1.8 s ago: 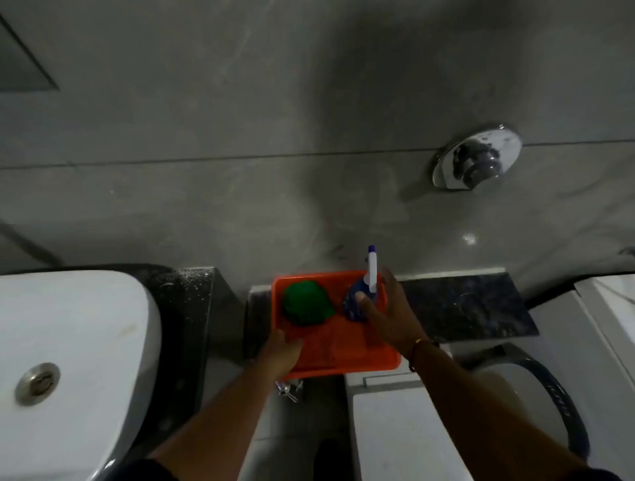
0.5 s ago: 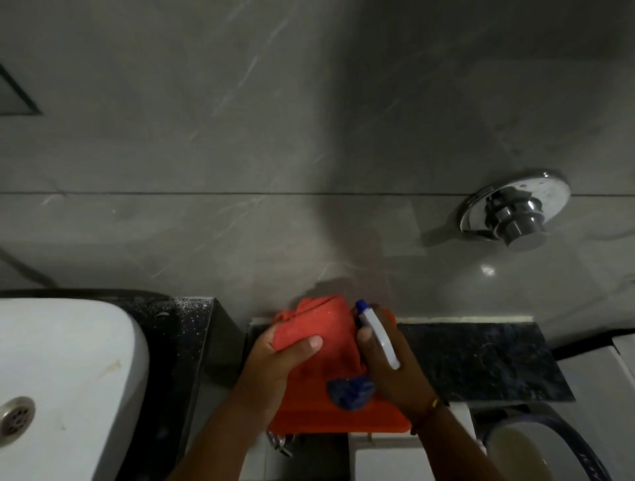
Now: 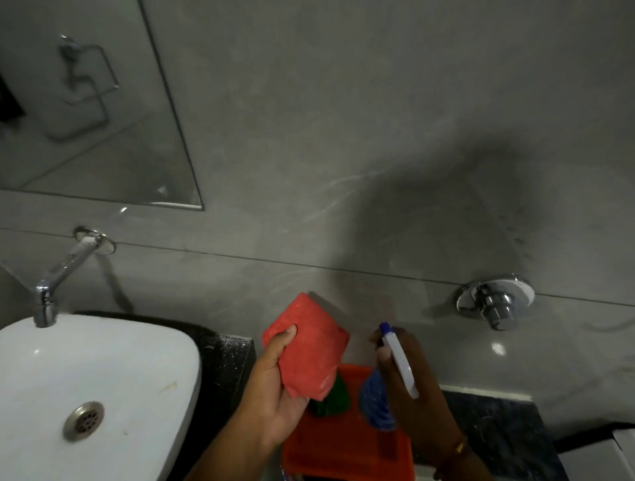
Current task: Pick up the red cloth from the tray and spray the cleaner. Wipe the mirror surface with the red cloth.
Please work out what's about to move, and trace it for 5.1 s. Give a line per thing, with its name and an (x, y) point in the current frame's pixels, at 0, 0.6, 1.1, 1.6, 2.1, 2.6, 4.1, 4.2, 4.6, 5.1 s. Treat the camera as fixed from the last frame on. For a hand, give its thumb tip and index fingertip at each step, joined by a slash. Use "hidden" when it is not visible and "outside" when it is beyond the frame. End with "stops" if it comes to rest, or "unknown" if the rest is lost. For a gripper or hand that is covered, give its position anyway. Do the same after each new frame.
red cloth: (309, 346) (272, 346) (269, 351) (272, 341) (273, 340) (284, 347) (101, 267) (35, 181) hidden hidden
blue spray bottle with white trigger: (383, 389) (341, 427) (355, 436) (355, 427) (358, 434) (368, 444) hidden hidden hidden hidden
left hand: (300, 332)/(308, 326) (239, 323)/(280, 322) (231, 332)/(265, 326) (232, 325)/(267, 320) (235, 324)/(265, 321) (247, 331)/(278, 327) (85, 235)/(132, 226) outside/(38, 133) unknown
right hand: (379, 348)/(369, 338) (317, 343)/(299, 385) (300, 347)/(335, 382) (301, 341)/(335, 373) (315, 355)/(335, 395) (333, 367)/(335, 396) (207, 145)/(259, 55) (168, 37)/outside unknown

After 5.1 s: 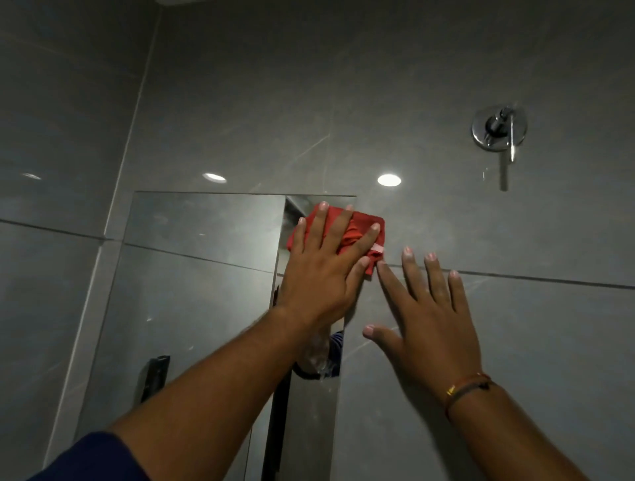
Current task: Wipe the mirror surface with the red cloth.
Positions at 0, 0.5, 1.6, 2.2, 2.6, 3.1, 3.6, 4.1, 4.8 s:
red cloth: (339, 236) (207, 197) (203, 245) (290, 303) (236, 315) (162, 353) (289, 422) (115, 391) (210, 459)
left hand: (361, 256)/(364, 219) (210, 196)/(207, 176) (197, 256)/(200, 227) (322, 329)/(307, 288) (223, 333)/(232, 298) (174, 354)/(153, 335) (264, 448)/(282, 407) (125, 404)/(105, 387) outside/(207, 448)
right hand: (361, 325)/(387, 259) (363, 324)/(386, 261) (381, 325)/(395, 269) (380, 324)/(393, 267) (383, 322)/(395, 268) (379, 317)/(389, 266) (379, 316)/(391, 267) (378, 311)/(385, 265) (380, 319)/(386, 268)

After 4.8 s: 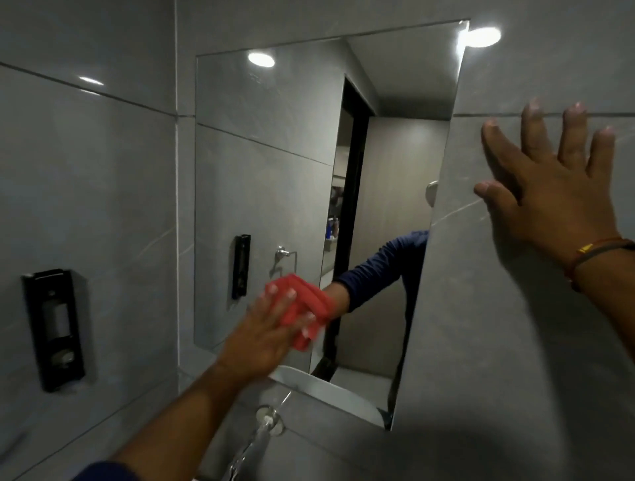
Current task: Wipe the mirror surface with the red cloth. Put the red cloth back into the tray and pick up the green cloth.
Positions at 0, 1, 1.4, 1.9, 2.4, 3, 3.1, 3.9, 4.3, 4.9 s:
red cloth: (300, 309) (368, 409) (209, 300) (277, 370) outside outside outside outside outside hidden
green cloth: hidden hidden hidden hidden outside outside outside outside outside (329, 443)
left hand: (287, 329)/(298, 299) (342, 429)/(369, 405) (216, 312)/(200, 296) (284, 378)/(269, 365) outside outside outside outside outside (311, 420)/(320, 405)
right hand: (483, 183)/(499, 122) (488, 184)/(498, 126) (486, 184)/(497, 128) (491, 184)/(497, 127) (622, 367)/outside outside outside outside outside (548, 468)/(573, 419)

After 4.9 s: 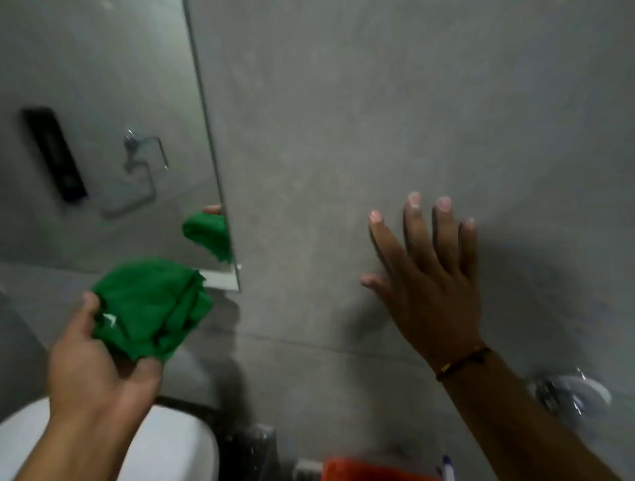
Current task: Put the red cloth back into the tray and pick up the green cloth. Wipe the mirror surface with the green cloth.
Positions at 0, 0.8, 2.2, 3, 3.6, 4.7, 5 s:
green cloth: (151, 307) outside outside outside outside outside outside
left hand: (96, 287)/(133, 274) outside outside outside outside outside outside
right hand: (369, 269)/(383, 214) outside outside outside outside outside outside

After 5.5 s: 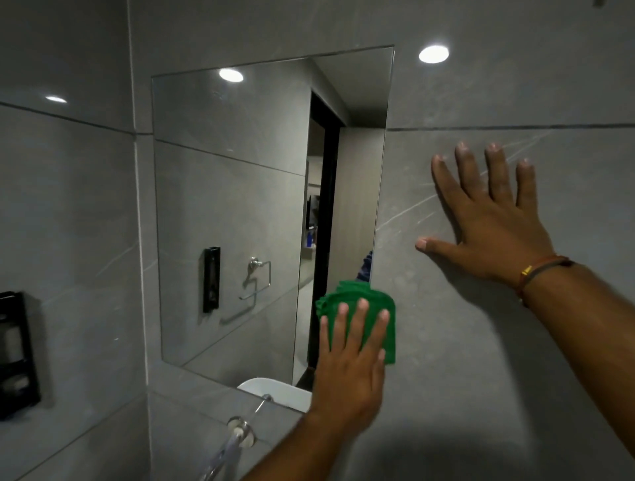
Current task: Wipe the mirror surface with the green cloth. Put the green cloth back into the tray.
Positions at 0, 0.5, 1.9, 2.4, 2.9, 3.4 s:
green cloth: (358, 319) (165, 283) (164, 341) (316, 406) outside outside
left hand: (374, 357)/(377, 319) (176, 297)/(163, 272) (173, 339)/(147, 340) (332, 414)/(304, 402) outside outside
right hand: (417, 241)/(443, 157) (411, 245)/(438, 160) (416, 238)/(438, 164) (466, 328)/(478, 252) outside/(584, 437) outside/(590, 475)

